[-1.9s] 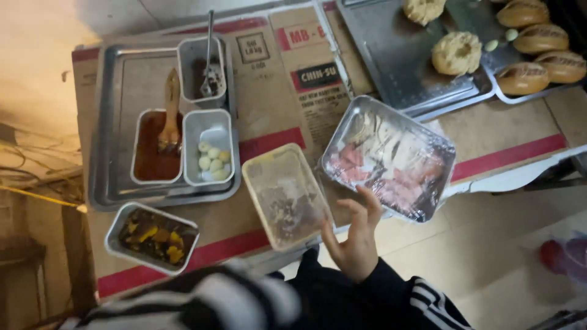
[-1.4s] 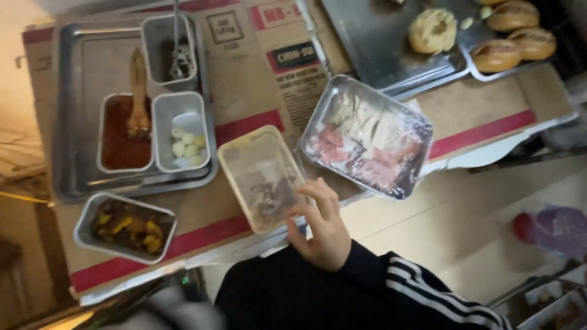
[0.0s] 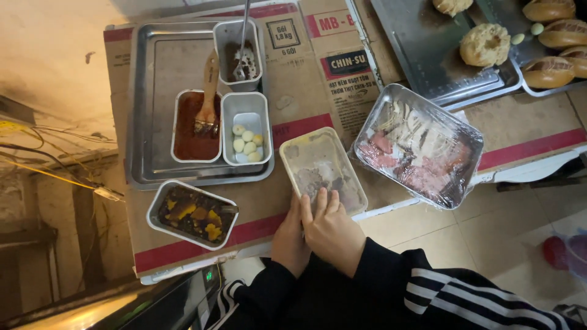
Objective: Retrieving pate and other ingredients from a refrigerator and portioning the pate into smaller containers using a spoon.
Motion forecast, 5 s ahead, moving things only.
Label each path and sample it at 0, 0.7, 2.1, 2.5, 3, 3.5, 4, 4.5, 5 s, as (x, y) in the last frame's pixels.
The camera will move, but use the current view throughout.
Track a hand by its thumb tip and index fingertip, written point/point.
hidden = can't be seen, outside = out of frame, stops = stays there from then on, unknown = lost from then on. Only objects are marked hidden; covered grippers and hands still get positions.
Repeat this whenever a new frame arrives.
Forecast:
plastic tub of pate: (323, 174) (320, 177) (321, 179) (322, 181) (329, 182) (332, 179) (335, 176) (334, 180) (338, 188)
clear plastic lid: (323, 172) (320, 175) (322, 176) (322, 179) (329, 180) (331, 177) (335, 174) (333, 178) (338, 187)
left hand: (319, 219)/(301, 187) (321, 221)/(301, 183) (307, 236)/(296, 192) (286, 182)/(278, 171) (284, 154)/(283, 156) (299, 155)/(289, 148) (302, 145)/(298, 139) (303, 148)/(299, 138) (303, 163)/(293, 153)
right hand: (305, 222)/(303, 197) (305, 209)/(293, 184) (317, 220)/(302, 184) (324, 183)/(330, 172) (327, 143)/(319, 132) (331, 145)/(326, 128) (335, 148)/(321, 129) (330, 152)/(317, 133) (346, 159)/(341, 139)

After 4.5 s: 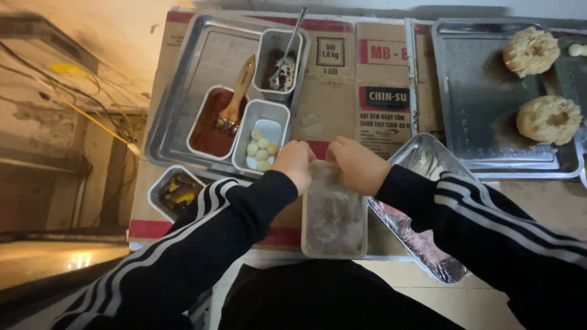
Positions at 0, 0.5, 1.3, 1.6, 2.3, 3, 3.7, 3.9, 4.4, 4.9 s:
clear plastic lid: (335, 211) (335, 222) (335, 223) (336, 223) (337, 222) (338, 222) (335, 221) (335, 222) (358, 251) (562, 248)
left hand: (314, 172)/(314, 159) (309, 186)/(304, 173) (310, 186)/(303, 175) (310, 186)/(304, 175) (308, 217)/(303, 212) (310, 218)/(306, 213) (313, 220)/(304, 212) (311, 219)/(303, 210) (324, 255)/(317, 253) (289, 232)/(278, 218)
right hand: (342, 182)/(334, 159) (354, 196)/(356, 174) (349, 196)/(361, 174) (352, 197)/(363, 176) (361, 218)/(363, 216) (362, 224)/(361, 220) (358, 234)/(368, 227) (360, 237)/(370, 231) (391, 262)/(393, 266) outside

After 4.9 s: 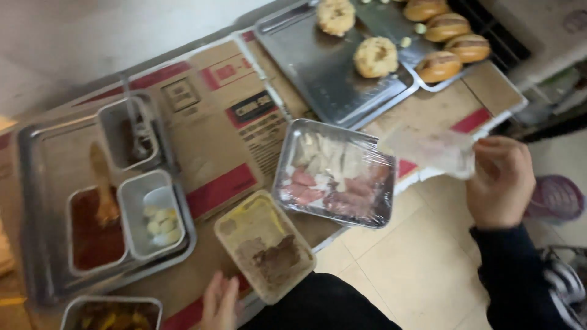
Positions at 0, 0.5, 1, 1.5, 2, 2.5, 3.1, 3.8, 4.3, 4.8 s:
plastic tub of pate: (265, 247) (264, 244) (244, 201) (229, 193) stops
clear plastic lid: (429, 152) (431, 125) stops
small metal pate pan: (129, 134) (129, 134) (129, 134) (129, 134) (128, 121) (266, 246) (256, 264) (253, 260) (239, 266) (247, 262)
metal spoon: (133, 117) (133, 117) (133, 117) (133, 117) (135, 100) (289, 204) (272, 255) (284, 265) (271, 218) (251, 207)
left hand: (235, 281)/(221, 274) (245, 259)/(274, 261) (217, 258)/(235, 252) (232, 282)/(233, 270) (206, 327)/(206, 310) (241, 323)/(204, 286) (256, 301)/(205, 263) (255, 295)/(201, 251) (260, 286)/(197, 246) (265, 284)/(209, 248)
right hand: (464, 152)/(476, 153) (455, 140)/(461, 133) (386, 95)/(388, 79) (151, 120)/(175, 131) (143, 108)/(155, 118) (285, 235)/(281, 235) (302, 265)/(314, 244) (321, 276)/(310, 263) (308, 227)/(317, 226) (282, 217)/(267, 195)

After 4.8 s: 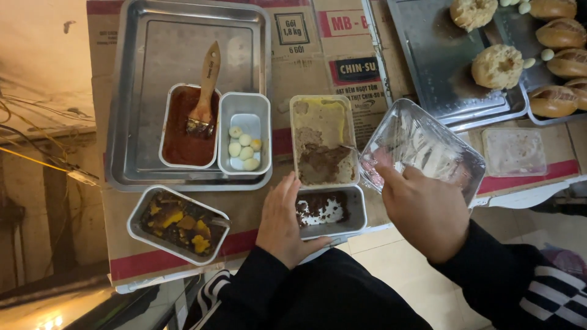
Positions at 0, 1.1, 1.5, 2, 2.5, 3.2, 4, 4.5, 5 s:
metal spoon: (365, 159) (346, 161) (345, 170) (356, 168) (342, 219) (342, 225) (330, 161) (314, 156) (317, 159)
left hand: (331, 238)/(299, 184) (333, 233)/(293, 178) (334, 231)/(292, 176) (333, 236)/(285, 179) stops
right hand: (390, 182)/(381, 155) (364, 176)/(361, 184) (361, 173)/(357, 178) (383, 168)/(372, 173) (367, 239)/(357, 228) (372, 236)/(359, 234) (347, 175)/(339, 171) (337, 173)/(331, 171) (336, 172)/(333, 174)

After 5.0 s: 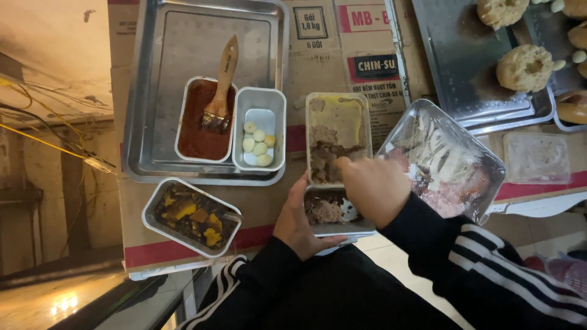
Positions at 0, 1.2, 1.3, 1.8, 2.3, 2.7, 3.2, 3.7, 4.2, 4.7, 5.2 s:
metal spoon: (333, 159) (358, 172) (363, 168) (372, 217) (366, 236) (365, 233) (375, 189) (353, 165) (359, 161) (360, 177) (348, 180)
right hand: (351, 173)/(348, 174) (383, 166)/(376, 175) (387, 164)/(379, 171) (401, 235)/(388, 221) (384, 252)/(378, 248) (383, 248)/(373, 250) (390, 206)/(389, 196) (381, 186)/(362, 169) (383, 170)/(369, 168) (377, 179)/(369, 181) (363, 181)/(353, 184)

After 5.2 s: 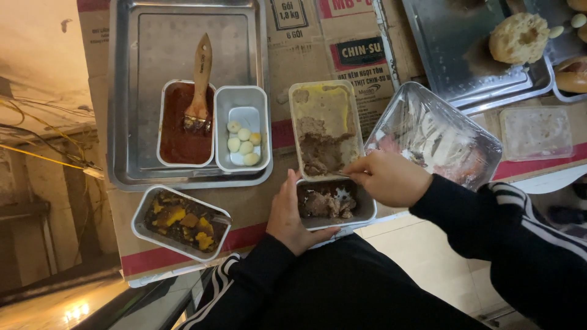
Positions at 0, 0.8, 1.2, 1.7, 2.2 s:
metal spoon: (336, 173) (350, 173) (354, 212) (332, 226) (343, 226)
left hand: (336, 231)/(287, 172) (335, 231)/(276, 168) (329, 234)/(275, 168) (327, 241)/(279, 173) (330, 240)/(281, 171)
right hand: (350, 173)/(342, 176) (381, 176)/(363, 176) (385, 224)/(371, 217) (352, 243)/(342, 230) (366, 235)/(353, 230)

